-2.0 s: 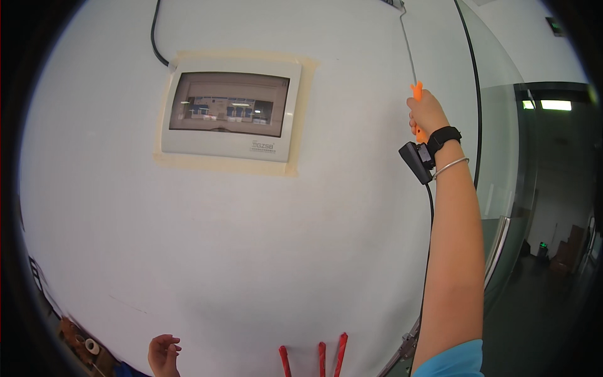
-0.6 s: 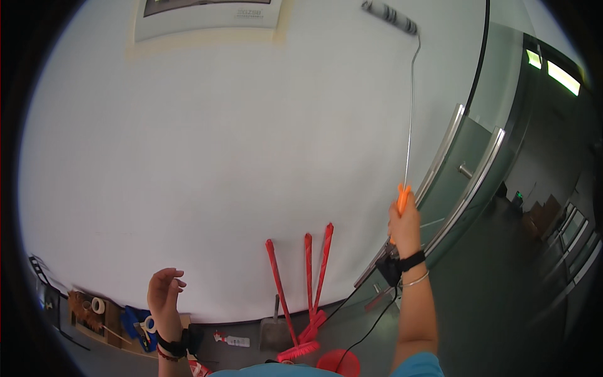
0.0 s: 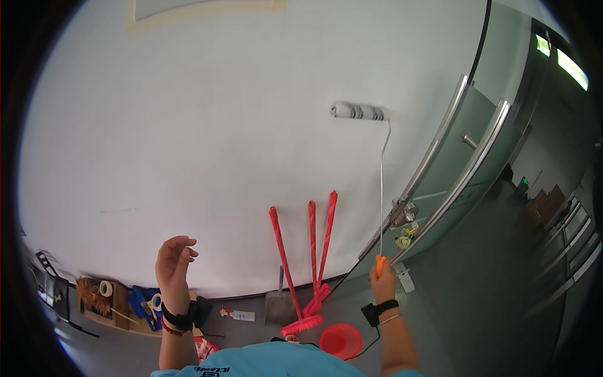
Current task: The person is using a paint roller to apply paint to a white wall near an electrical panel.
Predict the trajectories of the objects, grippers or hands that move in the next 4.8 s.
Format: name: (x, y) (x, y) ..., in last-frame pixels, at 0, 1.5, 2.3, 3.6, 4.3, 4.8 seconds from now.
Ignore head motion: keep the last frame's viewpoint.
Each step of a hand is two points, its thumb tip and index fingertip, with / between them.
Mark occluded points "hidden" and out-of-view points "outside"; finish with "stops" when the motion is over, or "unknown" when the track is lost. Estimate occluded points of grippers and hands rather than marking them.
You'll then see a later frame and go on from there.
paint roller with orange handle: (382, 179) (382, 183) (420, 40) (427, 49) (368, 181) (352, 223)
left hand: (185, 250)/(186, 240) (184, 246)/(182, 238) (174, 247)/(172, 240) (178, 241)/(178, 233) (184, 250)/(185, 239) (176, 256)/(175, 246)
right hand: (372, 268)/(379, 261) (358, 268)/(363, 260) (393, 118)/(399, 114) (408, 121)/(412, 119) (349, 273)/(355, 267) (339, 314)/(346, 308)

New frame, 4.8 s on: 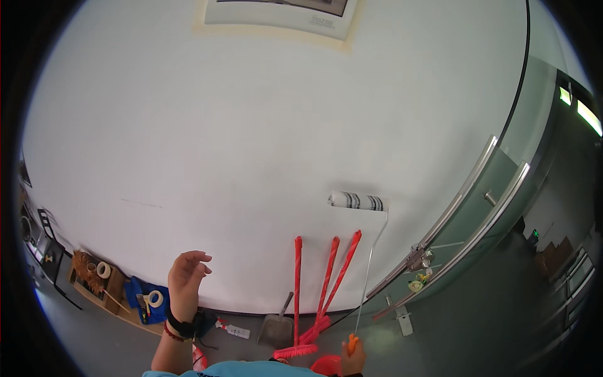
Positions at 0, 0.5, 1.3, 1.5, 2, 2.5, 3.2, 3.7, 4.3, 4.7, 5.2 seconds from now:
paint roller with orange handle: (369, 262) (352, 228) (396, 149) (393, 176) (404, 142) (421, 96) (438, 29) outside outside outside outside
left hand: (201, 266)/(202, 256) (191, 268)/(191, 259) (176, 269)/(177, 261) (178, 270)/(178, 262) (178, 267)/(178, 260) (171, 269)/(171, 262) (170, 271)/(169, 263) (171, 274)/(172, 262) (151, 285)/(149, 272) (146, 285)/(145, 276) (155, 277)/(152, 267)
right hand: (342, 345)/(350, 340) (328, 316)/(338, 315) (364, 259)/(372, 258) (358, 280)/(364, 280) (371, 251)/(379, 249) (393, 202)/(401, 202) (426, 104)/(431, 113) (436, 32)/(438, 37) outside outside outside

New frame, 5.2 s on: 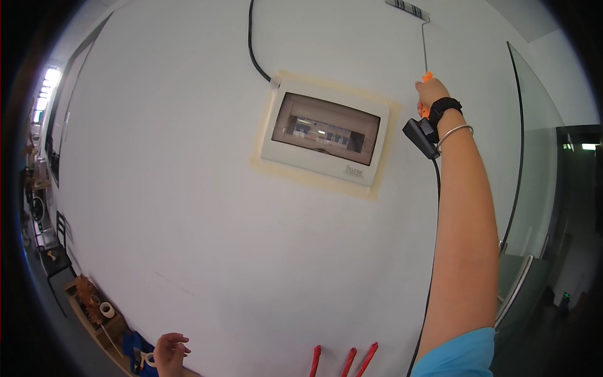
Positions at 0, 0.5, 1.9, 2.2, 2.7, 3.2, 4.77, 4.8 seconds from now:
paint roller with orange handle: (425, 55) (423, 116) (393, 193) (390, 161) (382, 71) (384, 37) (367, 160) (366, 165)
left hand: (179, 346)/(178, 337) (197, 349)/(199, 341) unknown
right hand: (415, 83)/(417, 85) (414, 168)/(420, 172) (383, 299)/(408, 264) (377, 258)/(404, 224) (381, 107)/(387, 98) (379, 62)/(384, 61) (354, 260)/(369, 236) (351, 266)/(367, 242)

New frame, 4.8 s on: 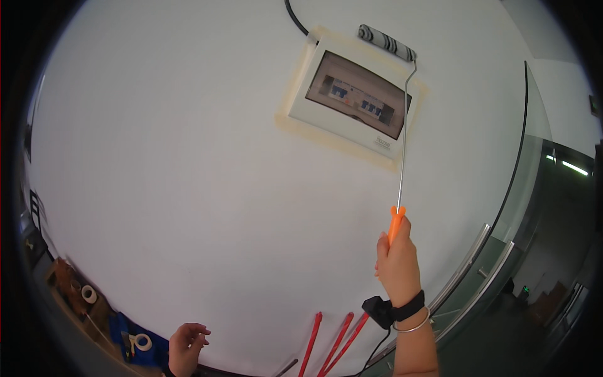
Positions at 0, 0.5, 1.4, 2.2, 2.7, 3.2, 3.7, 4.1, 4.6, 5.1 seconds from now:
paint roller with orange handle: (404, 141) (409, 176) (451, 116) (455, 35) (454, 35) (454, 79) (442, 162) (441, 164) (379, 144) (396, 58)
left hand: (202, 336)/(201, 329) (225, 363)/(224, 355) (214, 335)/(214, 325) (191, 290)/(192, 283) (187, 287)/(188, 280) (206, 300)/(208, 293) (215, 327)/(218, 319) (213, 328)/(216, 320) (175, 317)/(179, 311) (179, 300)/(183, 296)
right hand: (382, 237)/(396, 214) (386, 278)/(406, 246) (438, 184)/(449, 162) (451, 62)/(451, 63) (449, 66)/(451, 56) (448, 121)/(452, 109) (420, 243)/(442, 219) (414, 271)/(437, 237) (348, 262)/(378, 224) (386, 127)/(405, 103)

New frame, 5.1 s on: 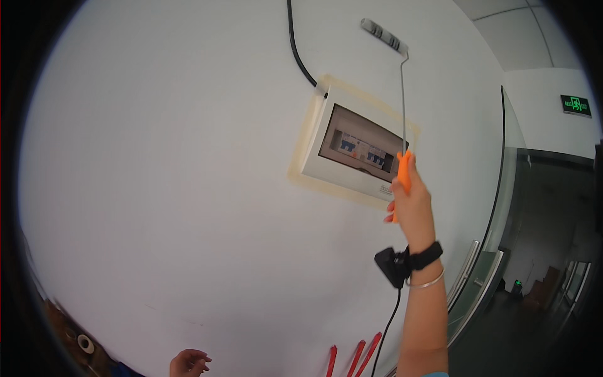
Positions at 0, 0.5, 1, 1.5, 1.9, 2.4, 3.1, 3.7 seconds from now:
paint roller with orange handle: (403, 113) (417, 61) (417, 36) (419, 49) (418, 108) (413, 180) (382, 192) (377, 96)
left hand: (202, 360)/(203, 354) (201, 348)/(200, 341) (203, 338)/(202, 331) (204, 337)/(203, 331) (216, 353)/(215, 346) (228, 376)/(227, 369) outside/(210, 373) (179, 369)/(179, 361)
right hand: (396, 180)/(409, 154) (418, 95)/(418, 81) (415, 55)/(413, 59) (416, 76)/(414, 68) (414, 162)/(424, 139) (401, 268)/(420, 236) (375, 301)/(397, 265) (368, 161)/(385, 133)

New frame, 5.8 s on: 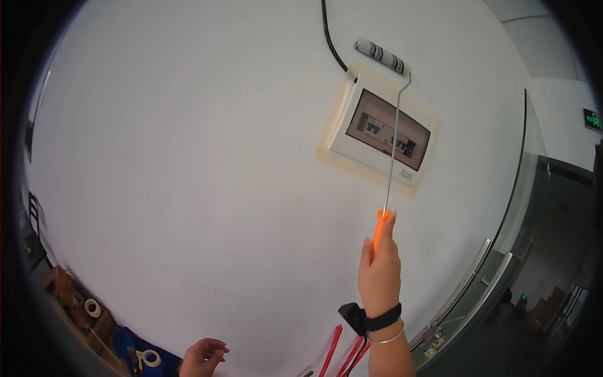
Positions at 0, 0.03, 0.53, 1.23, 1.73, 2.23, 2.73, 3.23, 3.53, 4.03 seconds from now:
paint roller with orange handle: (394, 146) (393, 150) (379, 158) (389, 51) (401, 6) (390, 35) (386, 117) (380, 164) (386, 96) (382, 13)
left hand: (222, 352)/(223, 345) (221, 352)/(222, 346) (211, 348)/(212, 342) (191, 325)/(193, 320) (183, 319)/(186, 313) (195, 331)/(197, 326) (222, 352)/(224, 346) (215, 354)/(218, 348) (210, 346)/(212, 340) (197, 329)/(198, 323)
right hand: (368, 243)/(399, 213) (365, 249)/(397, 219) (357, 267)/(385, 235) (376, 99)/(392, 83) (396, 31)/(396, 25) (381, 66)/(391, 56) (365, 204)/(394, 170) (360, 271)/(391, 236) (376, 186)/(401, 150) (380, 41)/(380, 34)

